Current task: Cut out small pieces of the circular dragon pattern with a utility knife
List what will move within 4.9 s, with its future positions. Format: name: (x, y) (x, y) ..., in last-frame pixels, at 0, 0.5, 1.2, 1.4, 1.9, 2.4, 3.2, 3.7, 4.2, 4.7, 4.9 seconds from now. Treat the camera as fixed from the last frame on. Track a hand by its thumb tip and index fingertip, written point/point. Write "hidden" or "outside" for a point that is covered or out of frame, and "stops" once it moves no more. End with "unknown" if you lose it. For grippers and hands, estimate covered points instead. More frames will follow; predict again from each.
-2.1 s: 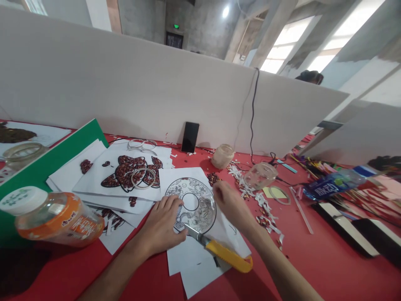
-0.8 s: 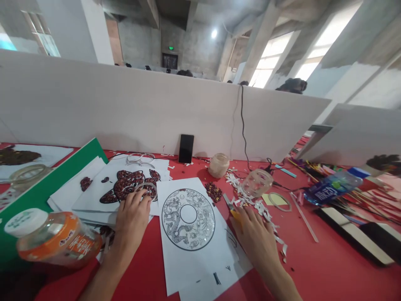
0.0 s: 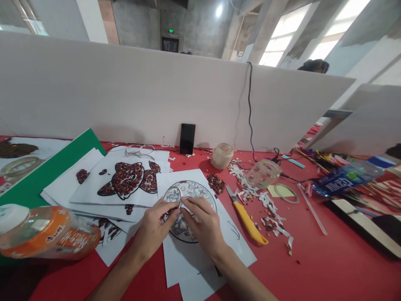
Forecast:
thin tape roll: (172, 198) (173, 204) (173, 204) (173, 205) (142, 186) stops
small white tape strip: hidden hidden hidden hidden (190, 206) (181, 214) (183, 213) (176, 210) stops
left hand: (178, 209)/(182, 206) (179, 211)/(183, 210) (177, 213)/(181, 214) (177, 212)/(181, 217) (157, 195)/(160, 190) (180, 211)/(181, 217) (183, 215)/(183, 218) (176, 212)/(172, 210) (175, 214)/(176, 209) stops
right hand: (185, 209)/(179, 198) (192, 204)/(191, 208) (185, 213)/(182, 215) (183, 211)/(181, 215) (188, 214)/(188, 204) (183, 230)/(180, 211) (186, 208)/(185, 214) (184, 206)/(184, 210) (188, 205)/(184, 209) (186, 206)/(185, 209) (183, 209)/(184, 208)

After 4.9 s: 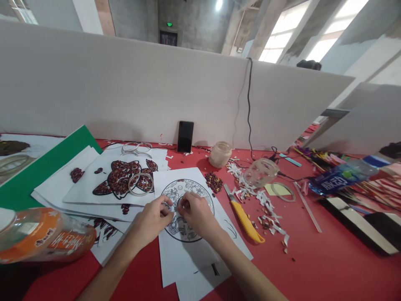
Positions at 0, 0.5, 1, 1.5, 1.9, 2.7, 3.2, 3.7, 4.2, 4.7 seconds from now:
thin tape roll: (140, 184) (140, 184) (140, 184) (140, 184) (140, 184) (159, 187) (171, 198) (168, 199) (167, 201) (157, 197)
paper with circular dragon pattern: (187, 217) (187, 217) (187, 217) (189, 218) (189, 217) (195, 215) stops
left hand: (172, 215)/(172, 209) (165, 217)/(161, 217) (167, 218)/(162, 217) (166, 219)/(161, 219) (166, 220)/(162, 221) (158, 196)/(159, 195) (173, 208)/(174, 206) (173, 208)/(176, 208) (172, 212)/(178, 211) (160, 200)/(164, 204)
right hand: (181, 208)/(182, 208) (180, 208)/(181, 208) (175, 211)/(179, 208) (205, 181)/(202, 182) (232, 176)/(228, 175) (191, 212)/(187, 209) (182, 206)/(176, 202) (188, 201)/(190, 203) (180, 211)/(177, 214) (176, 216)/(171, 220)

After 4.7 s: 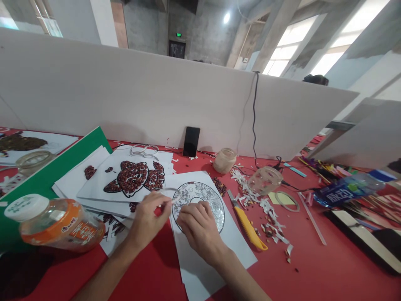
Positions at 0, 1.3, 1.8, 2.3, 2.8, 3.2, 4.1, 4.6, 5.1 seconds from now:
yellow utility knife: (246, 222) (246, 222) (246, 222) (246, 222) (246, 222) (246, 222) (246, 222) (246, 222) (242, 213)
thin tape roll: (164, 197) (142, 183) stops
small white tape strip: hidden (186, 206) (186, 207) (187, 209) (187, 211) (187, 209) (185, 214) (184, 215) hidden
left hand: (167, 200)/(171, 204) (178, 205)/(178, 209) (178, 203)/(177, 203) (183, 212)/(179, 217) (185, 214)/(177, 217) (185, 213)/(178, 218) (182, 221)/(175, 220) (179, 220)/(174, 226) (191, 231)/(186, 204)
right hand: (183, 216)/(177, 219) (192, 204)/(194, 199) (193, 206)/(196, 197) (205, 204)/(197, 201) (202, 211)/(191, 213) (201, 214)/(189, 215) (196, 218)/(192, 218) (201, 218)/(189, 211) (240, 213)/(241, 209)

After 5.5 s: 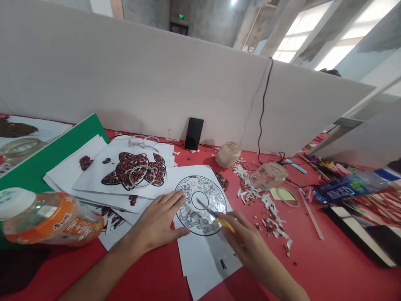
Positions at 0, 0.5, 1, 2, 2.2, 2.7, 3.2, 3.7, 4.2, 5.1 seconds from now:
yellow utility knife: (226, 224) (211, 237) (210, 234) (210, 234) (212, 230) (211, 234) (213, 234) (215, 235) (217, 236) (214, 241)
left hand: (190, 230)/(188, 197) (188, 233)/(187, 198) (188, 233)/(187, 198) (186, 233)/(186, 204) (186, 234)/(186, 205) (187, 226)/(187, 205) (180, 218)/(186, 201) (179, 219)/(185, 200) (182, 219)/(186, 200) (176, 212)/(186, 203)
right hand: (227, 225)/(216, 213) (218, 239)/(204, 229) (217, 238)/(203, 228) (216, 238)/(204, 229) (216, 230)/(207, 224) (215, 235)/(206, 227) (190, 214)/(187, 217) (186, 211)/(186, 213) (235, 189)/(232, 190) (218, 243)/(210, 235)

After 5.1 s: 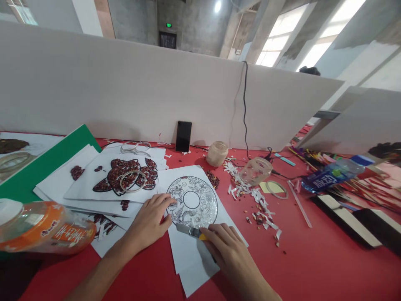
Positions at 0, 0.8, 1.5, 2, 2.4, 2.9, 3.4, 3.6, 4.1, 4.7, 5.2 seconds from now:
yellow utility knife: (204, 237) (203, 228) (192, 235) (195, 235) (195, 235) (196, 226) (196, 239) (203, 244) (203, 244) (198, 238) (212, 238)
left hand: (167, 213)/(177, 203) (167, 213)/(176, 204) (176, 230)/(177, 202) (176, 230)/(177, 202) (175, 230)/(177, 203) (175, 231)/(177, 203) (174, 218)/(177, 203) (172, 218)/(176, 203) (173, 218)/(176, 199) (176, 221)/(178, 206) (174, 216)/(177, 204)
right hand: (207, 239)/(201, 232) (209, 231)/(201, 226) (197, 240)/(188, 229) (197, 239)/(189, 226) (198, 237)/(189, 225) (199, 227)/(190, 219) (191, 218)/(184, 217) (176, 210)/(177, 212) (200, 188)/(199, 191) (202, 241)/(197, 229) (220, 241)/(213, 234)

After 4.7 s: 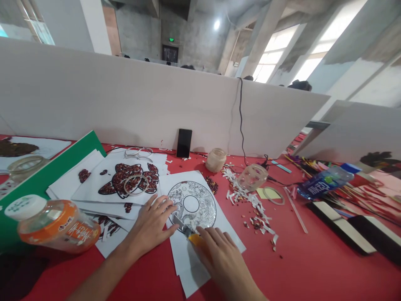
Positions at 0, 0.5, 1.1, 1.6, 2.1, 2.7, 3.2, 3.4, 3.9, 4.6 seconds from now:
yellow utility knife: (197, 240) (210, 240) (229, 205) stops
thin tape roll: (135, 186) (135, 186) (140, 184) (179, 203) (179, 200) (175, 198) (174, 200) (171, 200) (140, 182) (140, 182)
left hand: (176, 224)/(178, 209) (174, 219)/(177, 207) (152, 191)/(153, 192) (181, 210)/(183, 200) (180, 212)/(185, 204) (178, 208)/(182, 209) (177, 209)/(180, 216) (172, 202)/(176, 206) (178, 201)/(178, 205) (187, 209)/(186, 225)
right hand: (201, 243)/(197, 232) (218, 243)/(211, 237) (223, 202)/(220, 196) (188, 204)/(184, 191) (190, 205)/(189, 202) (189, 207)/(193, 195) (184, 208)/(180, 212) (184, 211)/(178, 214) (191, 216)/(187, 206) (195, 226)/(185, 220)

